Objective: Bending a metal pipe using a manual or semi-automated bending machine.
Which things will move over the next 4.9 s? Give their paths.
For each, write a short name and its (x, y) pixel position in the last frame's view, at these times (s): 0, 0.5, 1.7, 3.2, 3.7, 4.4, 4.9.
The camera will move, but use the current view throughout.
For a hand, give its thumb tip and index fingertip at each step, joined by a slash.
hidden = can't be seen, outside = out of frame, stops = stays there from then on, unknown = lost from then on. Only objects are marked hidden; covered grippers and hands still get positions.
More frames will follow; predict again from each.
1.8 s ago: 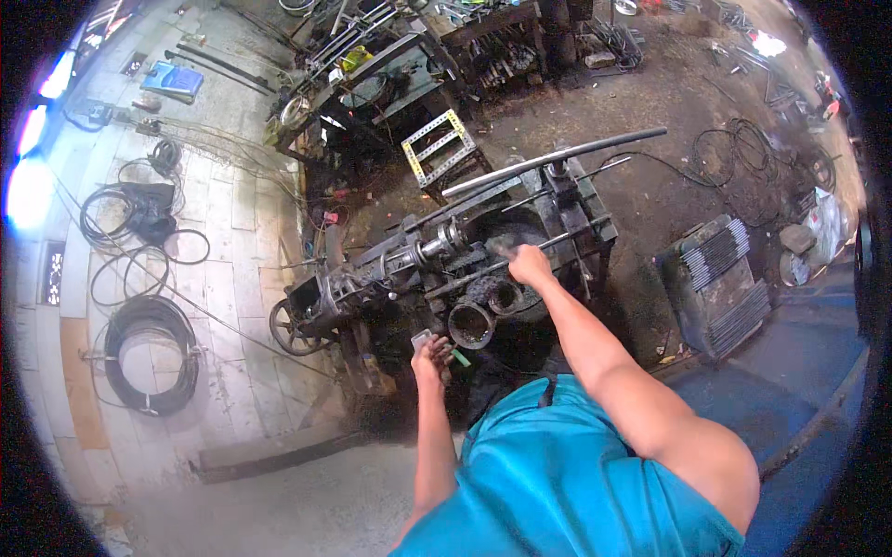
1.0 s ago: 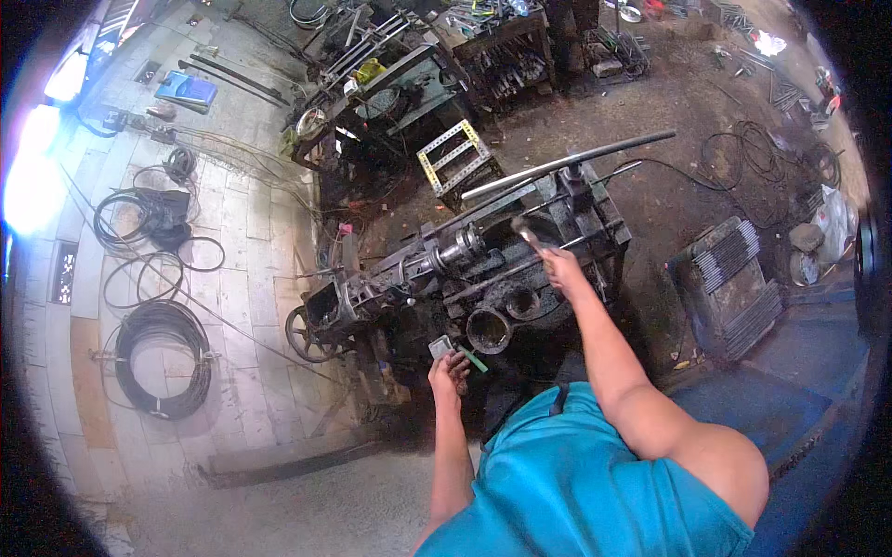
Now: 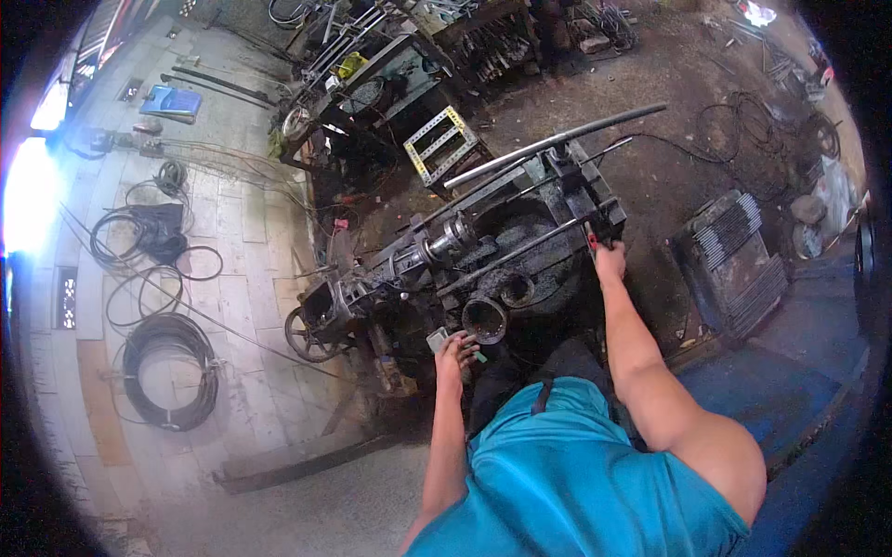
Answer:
thin metal rod: (585, 240) (592, 274) (319, 336) (274, 287) (329, 293) (420, 302) (612, 286)
left hand: (457, 338)/(465, 332) (437, 317)/(447, 313) (303, 325)/(302, 329) (306, 328)/(306, 330) (311, 330)/(310, 330) (361, 375)/(363, 376) (477, 351)/(486, 352)
right hand: (600, 245)/(613, 247) (609, 301)/(604, 307) (356, 336)/(358, 338) (317, 272)/(322, 265) (311, 313)/(312, 311) (477, 305)/(489, 307) (636, 302)/(641, 318)

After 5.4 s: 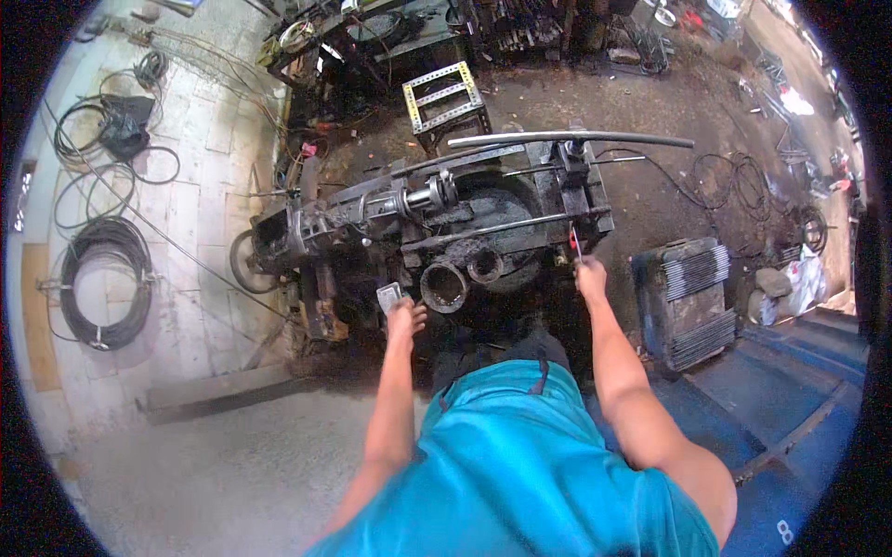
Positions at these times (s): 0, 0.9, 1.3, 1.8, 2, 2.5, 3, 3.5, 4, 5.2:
long steel pipe lever: (571, 135) (570, 135) (566, 136) (527, 145) (510, 147) stops
thin metal rod: (577, 248) (552, 256) stops
right hand: (574, 263)/(573, 266) (690, 146)/(699, 145) (682, 134)/(678, 142) (640, 134)/(645, 150) (618, 137)/(624, 154) (609, 136)/(616, 153) stops

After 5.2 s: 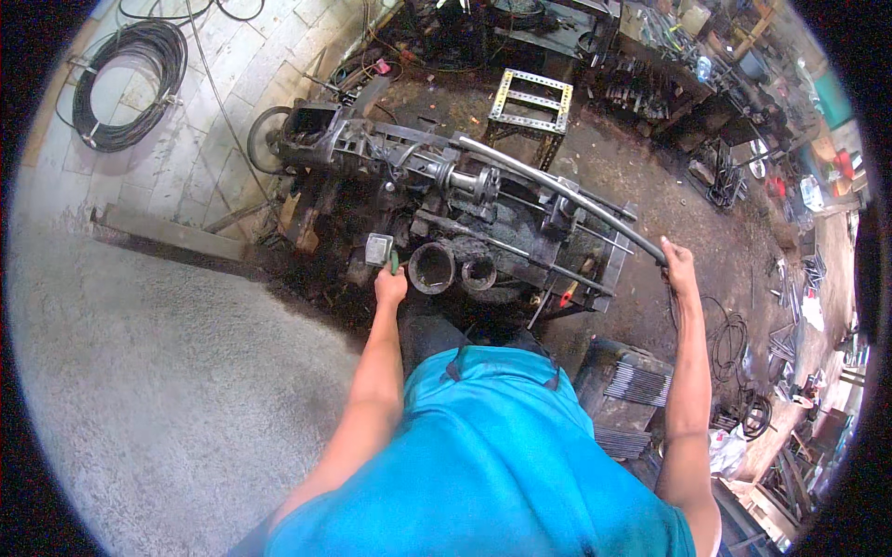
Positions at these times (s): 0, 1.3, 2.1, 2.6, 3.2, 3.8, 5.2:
green-handled control lever: (393, 260) (396, 266) (400, 275) (400, 277) (399, 276) (394, 259) (393, 259)
left hand: (400, 268)/(392, 262) (400, 277)/(393, 269) (407, 292)/(399, 292) (408, 293)/(401, 293) (407, 292)/(403, 293) (399, 262)/(399, 266) (401, 258)/(404, 264)

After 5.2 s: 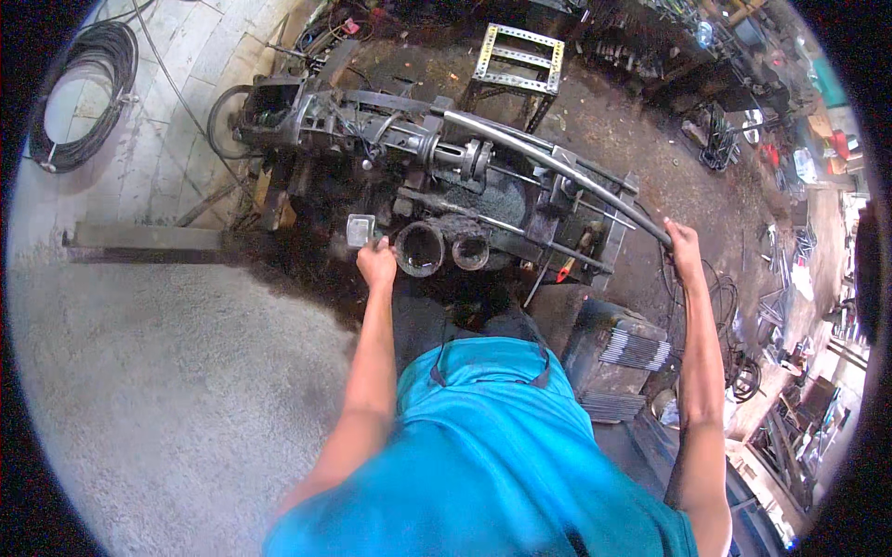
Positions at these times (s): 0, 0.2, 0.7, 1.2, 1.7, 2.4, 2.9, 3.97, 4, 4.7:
left hand: (386, 238)/(389, 243) (385, 236)/(386, 239) (387, 240)/(385, 244) (399, 245)/(393, 236) (495, 231)/(505, 234) (491, 242)/(487, 249) (493, 239)/(514, 233) (500, 235)/(517, 235) (498, 236)/(516, 235) (363, 268)/(360, 275)
right hand: (667, 220)/(663, 236) (666, 219)/(663, 235) (668, 218)/(666, 233) (669, 215)/(666, 230) (650, 230)/(646, 217) (646, 245)/(646, 223) (647, 245)/(647, 221) (649, 238)/(650, 222) (648, 239)/(649, 224) (658, 241)/(666, 238)

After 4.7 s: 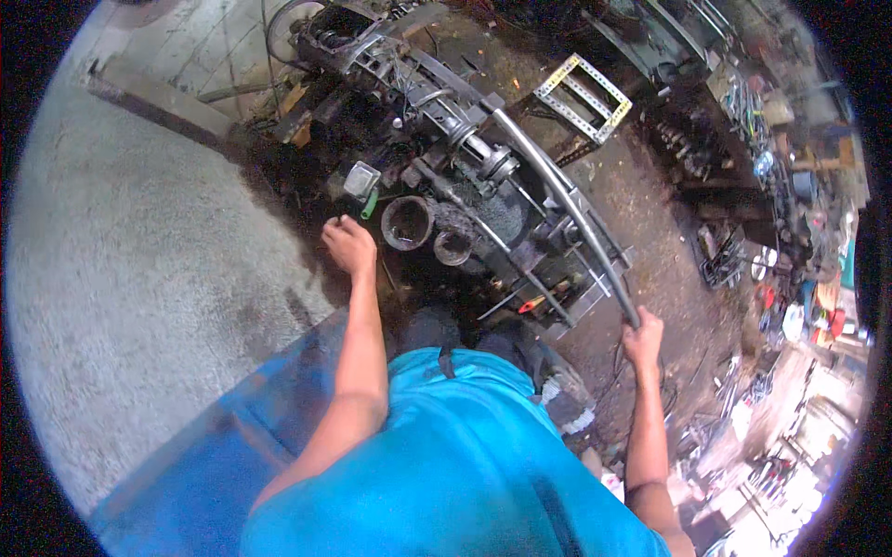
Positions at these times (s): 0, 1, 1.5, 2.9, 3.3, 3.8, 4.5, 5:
left hand: (345, 218)/(339, 224) (384, 197)/(375, 193) stops

